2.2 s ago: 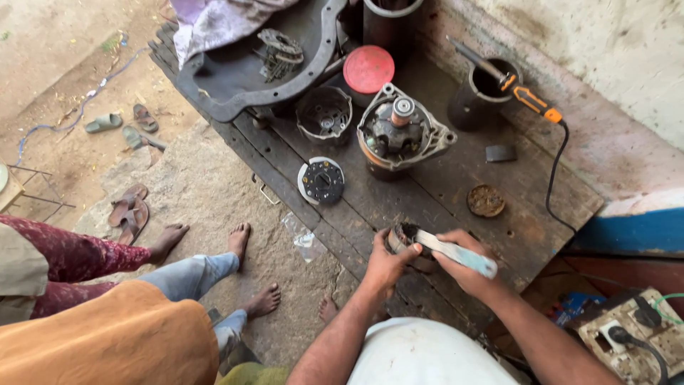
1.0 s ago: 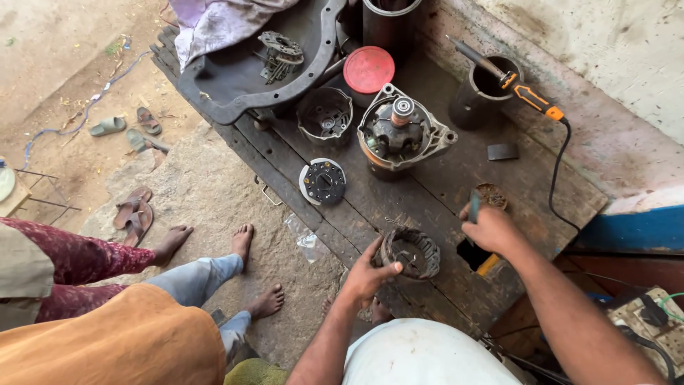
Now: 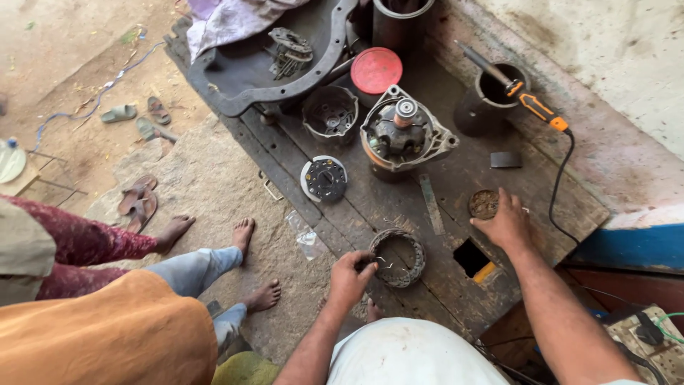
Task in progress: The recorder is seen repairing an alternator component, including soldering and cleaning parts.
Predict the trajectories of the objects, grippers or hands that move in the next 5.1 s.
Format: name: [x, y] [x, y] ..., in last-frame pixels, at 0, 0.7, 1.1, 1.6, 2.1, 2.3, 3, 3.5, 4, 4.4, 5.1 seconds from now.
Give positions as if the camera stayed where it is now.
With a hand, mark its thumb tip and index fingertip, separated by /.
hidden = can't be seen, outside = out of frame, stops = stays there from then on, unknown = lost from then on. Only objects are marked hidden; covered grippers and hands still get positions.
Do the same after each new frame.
round tin of brown flux: [484, 204] [401, 269] [397, 266] [392, 266] [390, 268] [390, 268] [392, 265] [407, 267] [410, 255] [489, 195] [479, 197]
left hand: [375, 266]/[371, 257] [374, 261]/[370, 259] [375, 262]/[372, 261] [377, 264]/[374, 261] [378, 266]/[374, 264] [378, 267]/[375, 265] [377, 265]/[375, 265] [388, 279]/[383, 268] [388, 276]/[385, 270] [386, 286]/[380, 270] [269, 193]/[275, 194]
right hand: [471, 224]/[506, 188] [404, 294]/[405, 241] [405, 291]/[398, 236] [410, 284]/[384, 239] [409, 287]/[381, 243] [409, 286]/[380, 244] [412, 284]/[386, 239] [424, 287]/[399, 239] [427, 276]/[400, 225] [472, 206]/[509, 177] [508, 315]/[522, 292]

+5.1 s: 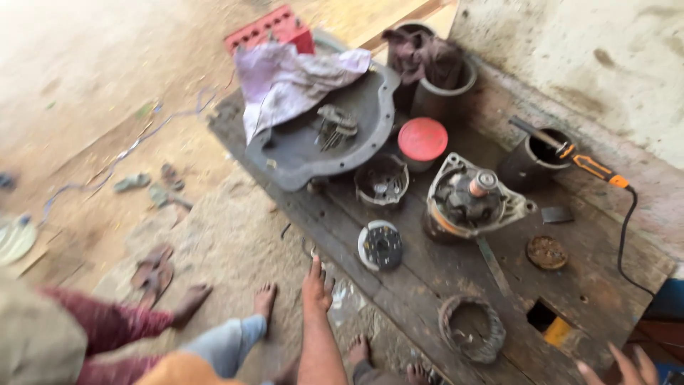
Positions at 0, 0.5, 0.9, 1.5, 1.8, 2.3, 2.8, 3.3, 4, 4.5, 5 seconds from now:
alternator stator ring: [471, 329] [471, 329] [471, 329] [471, 329] [471, 329] [471, 329] [470, 329] [479, 322] [468, 314] stops
pink-handled pliers: hidden hidden [327, 297] [306, 297] [324, 356] [514, 380] [500, 315] [494, 301] [487, 301] [487, 303] [486, 309]
wooden tool drawer: hidden [311, 266] [306, 287] [288, 282] stops
left hand: [315, 258]/[317, 257] [304, 267]/[300, 267] [267, 325]/[261, 331] [302, 330]/[299, 320] outside/[310, 375] outside/[498, 384] [471, 353]/[457, 337] [466, 336]/[464, 328] [452, 322]/[450, 317] stops
right hand: [577, 369]/[588, 343] [559, 370]/[559, 348] [512, 343]/[527, 322] [526, 362]/[545, 331] outside/[549, 348] outside/[517, 375] [553, 318]/[527, 306] [541, 302]/[516, 294] [534, 309]/[512, 298] [531, 313]/[519, 301] [533, 321]/[524, 309]

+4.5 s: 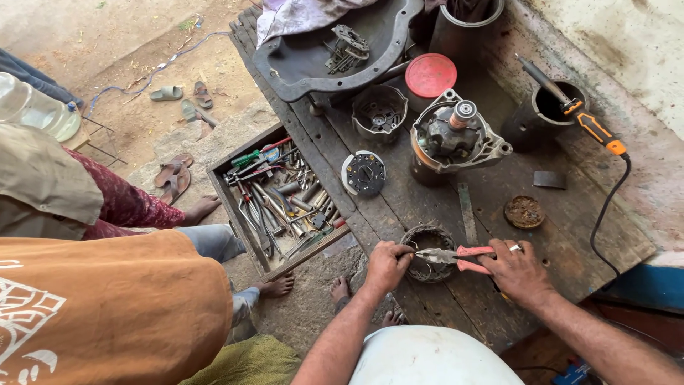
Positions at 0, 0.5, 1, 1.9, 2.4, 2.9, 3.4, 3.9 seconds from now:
pink-handled pliers: [457, 257] [455, 262] [455, 271] [458, 266] [456, 263] [452, 263] [455, 267] [461, 262]
right hand: [492, 267]/[484, 256] [491, 275]/[487, 264] [475, 294]/[488, 292] [499, 288]/[484, 267] [495, 285]/[483, 265] [490, 281]/[478, 263] [482, 297]/[482, 278] [506, 281]/[489, 264]

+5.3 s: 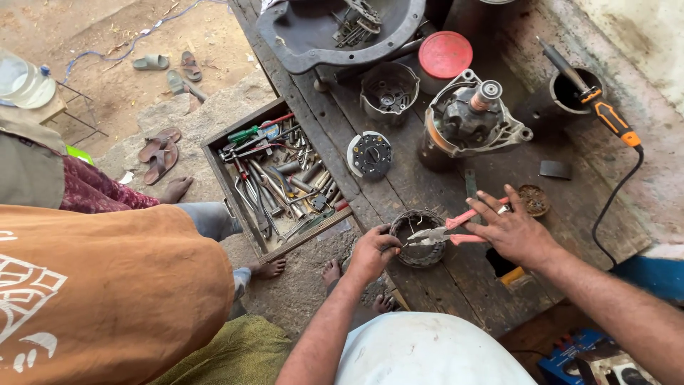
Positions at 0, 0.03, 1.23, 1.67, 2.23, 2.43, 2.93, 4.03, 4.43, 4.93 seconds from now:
alternator stator ring: [418, 238] [418, 239] [424, 252] stops
flat metal scraper blade: [470, 185] [470, 185] [482, 195] [469, 248] [426, 238] [413, 240] [432, 250] [458, 232] [455, 222] [453, 241]
pink-handled pliers: [449, 231] [449, 231] [485, 292] stops
left hand: [398, 251]/[399, 243] [398, 252]/[399, 243] [406, 248]/[405, 242] [411, 257]/[407, 252] stops
right hand: [493, 235]/[466, 225] [494, 234]/[466, 225] [472, 219]/[489, 203] [440, 260]/[445, 255] [420, 258]/[427, 260] [418, 259]/[424, 261] [429, 266]/[435, 270] [440, 257]/[448, 246] [441, 251]/[448, 244] [437, 256]/[445, 249]

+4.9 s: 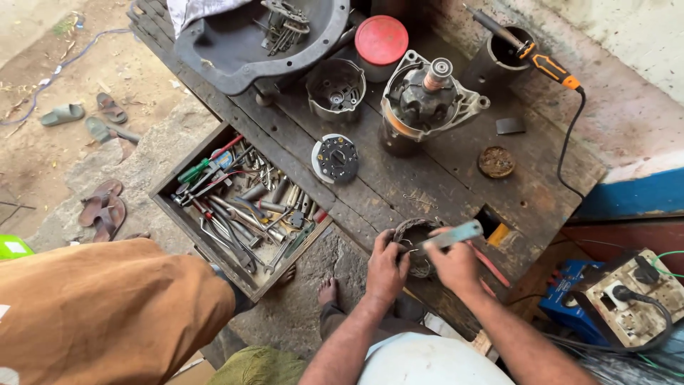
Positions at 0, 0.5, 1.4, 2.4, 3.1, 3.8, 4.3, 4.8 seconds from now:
alternator stator ring: [417, 246] [418, 247] [428, 272] [415, 255] [409, 256] [410, 259] [405, 269] [413, 290]
flat metal scraper blade: [452, 236] [463, 229] [558, 265] [521, 251] [442, 273] [459, 283] [486, 210] [473, 181]
left hand: [407, 255]/[402, 250] [405, 256]/[402, 250] [407, 270]/[423, 285] [400, 266]/[402, 260] [404, 273]/[408, 265] [404, 273]/[407, 265] [404, 279]/[404, 258] [407, 275]/[389, 241]
right hand: [429, 243]/[435, 234] [435, 239]/[432, 244] [446, 237]/[438, 232] [448, 236]/[443, 230] [411, 261]/[422, 258] [418, 254]/[427, 249] [460, 209]/[462, 183] [469, 181]/[509, 145]

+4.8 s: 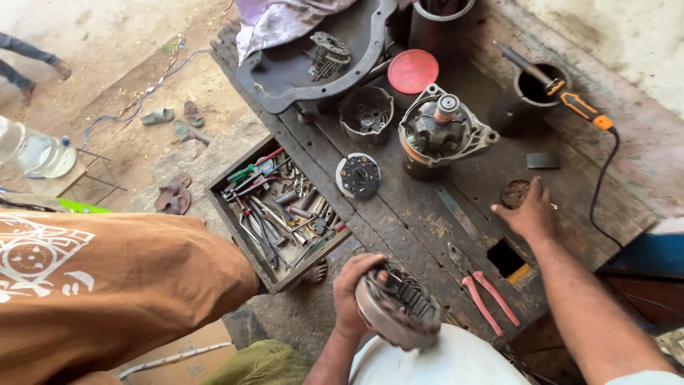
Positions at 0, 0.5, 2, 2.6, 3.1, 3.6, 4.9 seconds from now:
alternator stator ring: [399, 307] [405, 309] [419, 342] [421, 345] [418, 334] [419, 334] [418, 328]
round tin of brown flux: [517, 195] [483, 234] [449, 301] [449, 301] [472, 323] [467, 331] [473, 319]
left hand: [396, 291]/[383, 256] [393, 277]/[387, 261] [412, 322]/[413, 302] [413, 326]/[421, 308] [411, 313]/[410, 297] [414, 311]/[411, 294] [411, 304]/[410, 291]
right hand: [492, 208]/[540, 176] [466, 261]/[489, 204] [455, 346]/[445, 260] [454, 344]/[444, 256] [482, 368]/[458, 284] [476, 371]/[451, 310] [478, 361]/[455, 296]

